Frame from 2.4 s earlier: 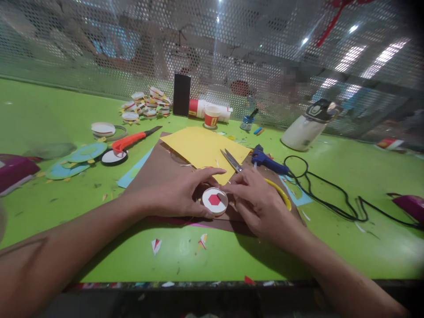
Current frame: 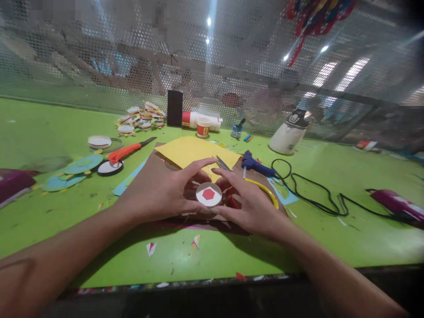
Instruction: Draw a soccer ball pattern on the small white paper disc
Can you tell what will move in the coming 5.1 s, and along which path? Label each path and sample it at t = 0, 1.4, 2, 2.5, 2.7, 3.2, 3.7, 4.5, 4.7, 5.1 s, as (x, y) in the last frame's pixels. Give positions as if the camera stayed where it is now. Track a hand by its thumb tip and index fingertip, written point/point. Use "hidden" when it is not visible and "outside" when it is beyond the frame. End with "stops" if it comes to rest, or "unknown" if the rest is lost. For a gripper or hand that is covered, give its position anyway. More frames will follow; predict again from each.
left hand: (213, 209)/(216, 164) (221, 207)/(217, 173) (216, 209)/(218, 184) (210, 213)/(214, 194) (205, 214)/(212, 195) (205, 212)/(210, 198) (206, 210)/(209, 183) (187, 172)/(184, 175) (195, 177)/(193, 181) (205, 186)/(204, 188)
right hand: (213, 208)/(211, 172) (225, 180)/(222, 171) (223, 186)/(218, 176) (229, 180)/(224, 180) (230, 181)/(223, 184) (227, 185)/(220, 189) (228, 183)/(222, 190) (234, 172)/(231, 172) (236, 170)/(233, 170) (254, 152)/(250, 152)

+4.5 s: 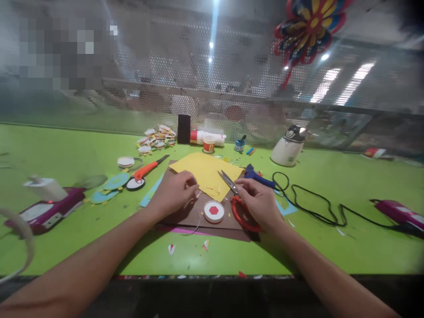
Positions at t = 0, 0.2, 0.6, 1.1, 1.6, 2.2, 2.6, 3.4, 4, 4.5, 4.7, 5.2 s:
yellow paper sheet: (207, 170) (207, 170) (207, 170) (207, 170) (207, 170) (207, 170) (208, 164) (213, 160) (222, 163) (209, 172) stops
translucent white pen: hidden hidden hidden hidden hidden hidden hidden (184, 170) (183, 169) (181, 150) (207, 136) (254, 165)
left hand: (197, 186)/(195, 189) (204, 191)/(202, 194) (212, 199)/(211, 200) (207, 195)/(205, 196) unknown
right hand: (236, 186)/(234, 185) (237, 184)/(235, 184) (252, 169)/(249, 168) (270, 162)/(271, 159) unknown

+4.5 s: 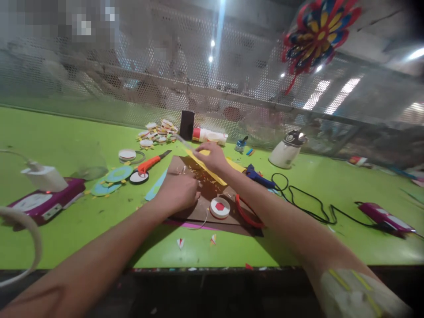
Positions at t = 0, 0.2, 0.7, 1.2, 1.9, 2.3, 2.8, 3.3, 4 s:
translucent white pen: (188, 146) (218, 133) (265, 164) (266, 174) (260, 179) (259, 179) (249, 175) (238, 183) (238, 184)
left hand: (198, 191)/(194, 190) (196, 189)/(192, 193) (219, 208)/(221, 188) (219, 217)/(215, 211) (220, 224)/(218, 214) (218, 227)/(221, 215) (216, 237)/(217, 218) (229, 243)/(221, 212) (230, 246)/(223, 213)
right hand: (194, 153)/(195, 151) (223, 145)/(219, 147) (266, 167)/(262, 161) (269, 167)/(263, 168) (260, 171)/(252, 173) (252, 181)/(249, 180) (241, 179)/(238, 191) (227, 188)/(224, 195) (225, 192)/(222, 197)

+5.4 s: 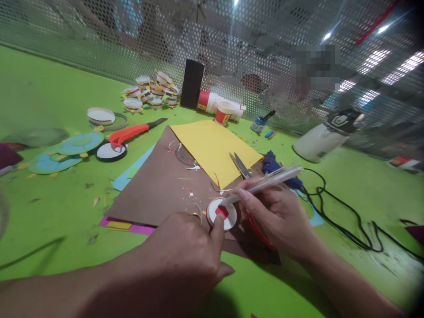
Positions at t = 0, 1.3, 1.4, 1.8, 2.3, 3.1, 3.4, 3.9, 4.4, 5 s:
translucent white pen: (261, 185) (264, 189) (264, 188) (265, 187) (269, 187) (267, 189) (268, 188) (264, 192) (263, 193) (262, 196)
left hand: (224, 264)/(218, 222) (221, 259)/(219, 219) (221, 259)/(219, 218) (221, 255)/(221, 219) (218, 248)/(220, 219) (218, 247)/(221, 220) (215, 247)/(221, 219) (219, 245)/(222, 217) (215, 241)/(224, 214) (214, 240)/(226, 213)
right hand: (239, 190)/(237, 203) (238, 192)/(235, 200) (239, 192)/(236, 200) (240, 192)/(238, 202) (245, 191)/(246, 207) (242, 193)/(240, 203) (245, 192)/(243, 206) (239, 195)/(236, 202) (236, 198)/(231, 203) (234, 200)/(231, 206)

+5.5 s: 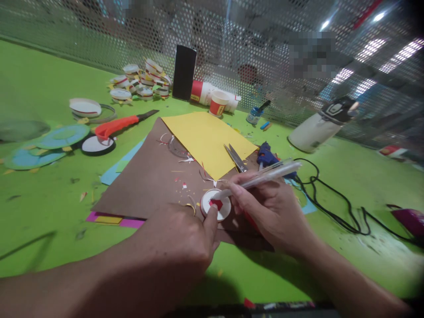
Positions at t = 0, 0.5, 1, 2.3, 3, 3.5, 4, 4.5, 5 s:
translucent white pen: (256, 181) (259, 181) (267, 175) (268, 179) (267, 177) (266, 179) stops
left hand: (208, 230)/(215, 207) (208, 229)/(217, 204) (208, 230)/(215, 208) (205, 228)/(216, 209) (203, 228)/(213, 212) (203, 227)/(212, 213) (198, 228)/(214, 211) (191, 229)/(213, 210) (189, 230)/(210, 212)
right hand: (230, 187)/(227, 195) (231, 186)/(228, 194) (239, 179)/(237, 189) (238, 186)/(237, 194) (239, 185)/(240, 195) (236, 185)/(237, 193) (236, 187)/(237, 195) (239, 189)/(239, 200) (240, 188)/(238, 203)

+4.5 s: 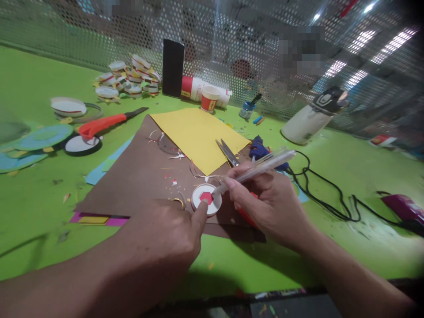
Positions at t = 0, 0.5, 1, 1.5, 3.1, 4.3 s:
left hand: (181, 225)/(204, 205) (179, 226)/(201, 207) (185, 224)/(201, 208) (189, 224)/(204, 206) (190, 223)/(203, 206) unknown

